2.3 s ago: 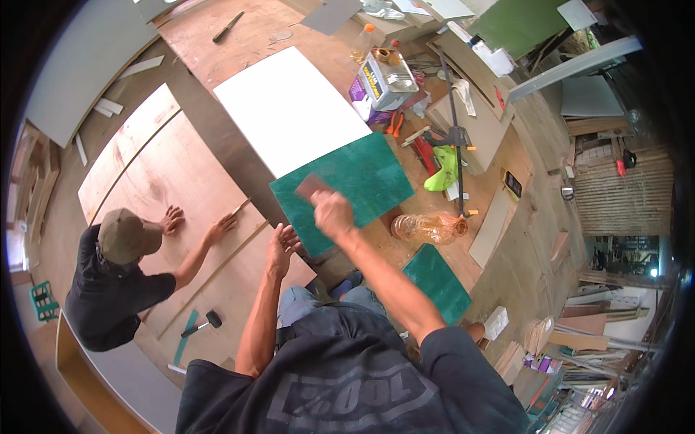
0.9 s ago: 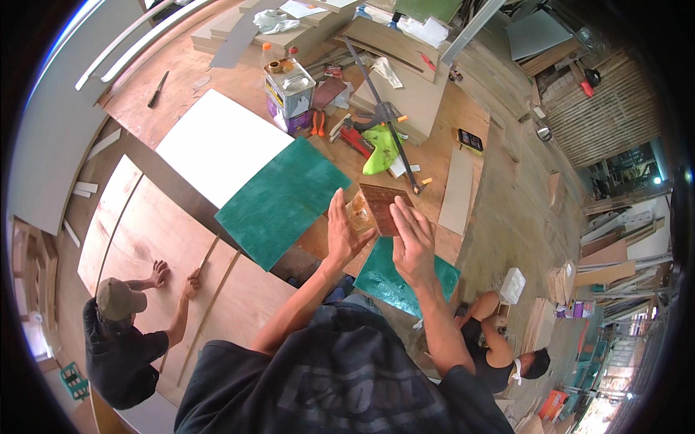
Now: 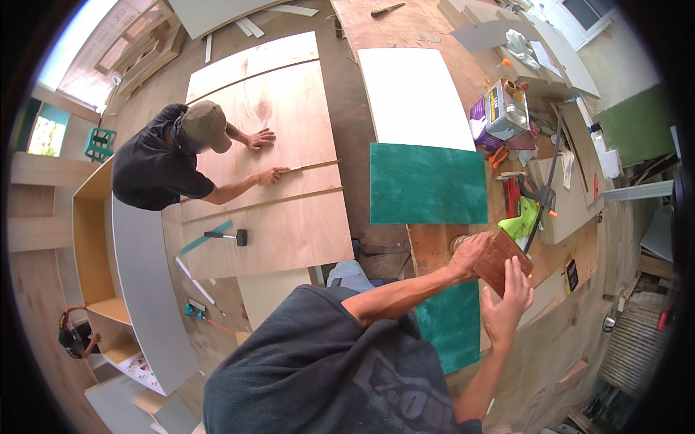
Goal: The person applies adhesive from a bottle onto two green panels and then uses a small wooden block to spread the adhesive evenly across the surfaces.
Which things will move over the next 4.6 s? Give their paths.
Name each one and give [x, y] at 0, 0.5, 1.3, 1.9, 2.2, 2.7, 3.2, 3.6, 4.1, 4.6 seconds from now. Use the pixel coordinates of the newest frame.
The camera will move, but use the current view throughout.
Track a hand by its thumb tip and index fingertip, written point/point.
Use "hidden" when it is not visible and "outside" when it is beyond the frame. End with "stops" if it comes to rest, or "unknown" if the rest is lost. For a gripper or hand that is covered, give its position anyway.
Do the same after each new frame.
small reddish-brown wooden spreader block: [503, 264] [391, 283] [245, 233] [253, 237] stops
plastic bottle of amber adhesive: [462, 245] hidden hidden hidden [273, 233] stops
green rectangular panel: [452, 323] [452, 323] [452, 323] [452, 323] [452, 323] [452, 323] [452, 323] [449, 335] [454, 350] [481, 372]
left hand: [489, 271]/[492, 233] [385, 263]/[395, 248] [273, 238]/[264, 236] [288, 240]/[280, 240] [315, 278]/[314, 281] [317, 235]/[316, 237] [388, 256]/[381, 257] [418, 274]/[399, 275] [412, 283]/[403, 290] [451, 290]/[439, 293]
right hand: [491, 292]/[511, 260] [482, 306]/[494, 283] [409, 308]/[413, 300] [400, 303]/[404, 297] [393, 305]/[398, 298] [381, 337]/[384, 333] [403, 373]/[401, 369] [453, 366]/[446, 360] [469, 384]/[463, 366] [477, 416]/[483, 408]

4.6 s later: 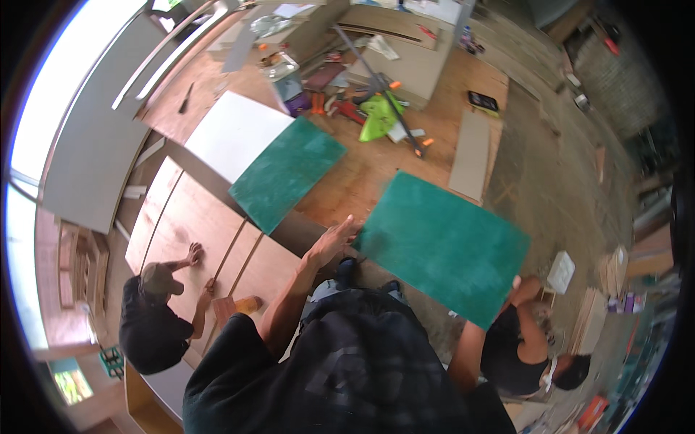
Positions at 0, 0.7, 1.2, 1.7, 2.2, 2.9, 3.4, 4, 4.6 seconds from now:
green rectangular panel: [287, 173] [297, 177] [285, 175] [293, 165] [415, 115] [512, 100] [584, 137] [622, 196] [642, 252]
left hand: [350, 217]/[362, 229] [240, 208]/[255, 205] [230, 205]/[245, 197] [238, 196]/[251, 190] [365, 170]/[375, 160] [507, 103]/[506, 101] [590, 114]/[588, 118] [634, 172]/[632, 176] [654, 231]/[652, 235]

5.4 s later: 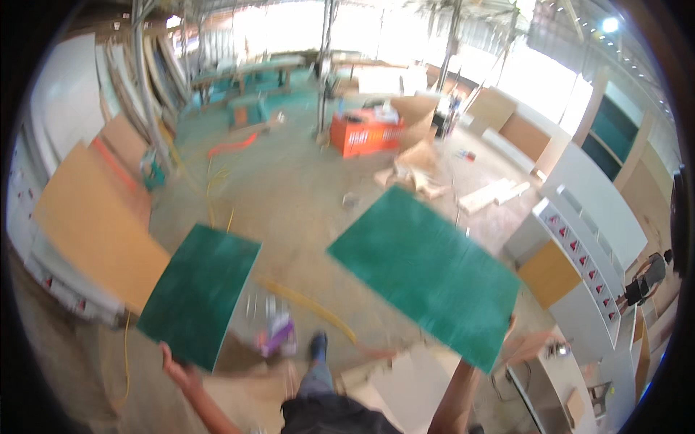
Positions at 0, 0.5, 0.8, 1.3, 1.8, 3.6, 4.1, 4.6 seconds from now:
green rectangular panel: [201, 295] [229, 208] [253, 187] [273, 144] [280, 109] [288, 71] [292, 67] [292, 64]
green rectangular panel: [430, 273] [355, 140] [350, 118] [332, 79] [317, 71] [313, 58] hidden hidden
left hand: [159, 344]/[168, 332] [196, 237]/[201, 233] [227, 211]/[230, 210] [253, 159]/[255, 161] [265, 116]/[267, 118] [280, 72]/[280, 74] [286, 68]/[286, 69] [288, 65]/[288, 66]
right hand: [509, 323]/[501, 306] [444, 190]/[433, 184] [418, 156]/[410, 153] [380, 108]/[373, 106] [354, 90]/[350, 90] [331, 66]/[329, 65] unknown

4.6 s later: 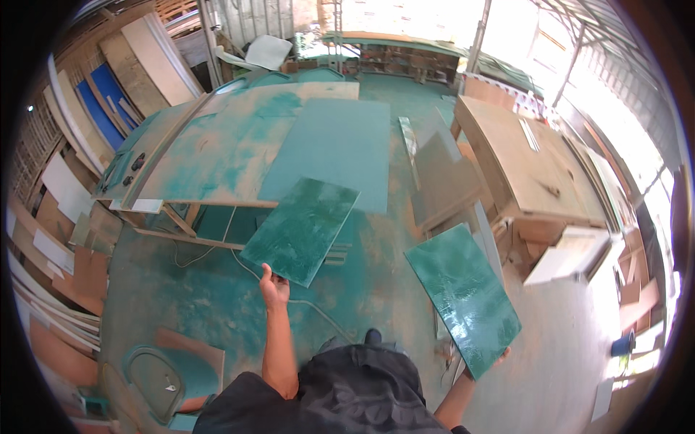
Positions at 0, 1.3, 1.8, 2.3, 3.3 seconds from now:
green rectangular panel: [302, 230] [315, 180] [312, 184] [312, 184] hidden
green rectangular panel: hidden [362, 114] [365, 135] [359, 136] hidden
left hand: [264, 263]/[272, 257] [314, 259]/[324, 266] [390, 340]/[393, 342] [376, 377]/[379, 377] outside

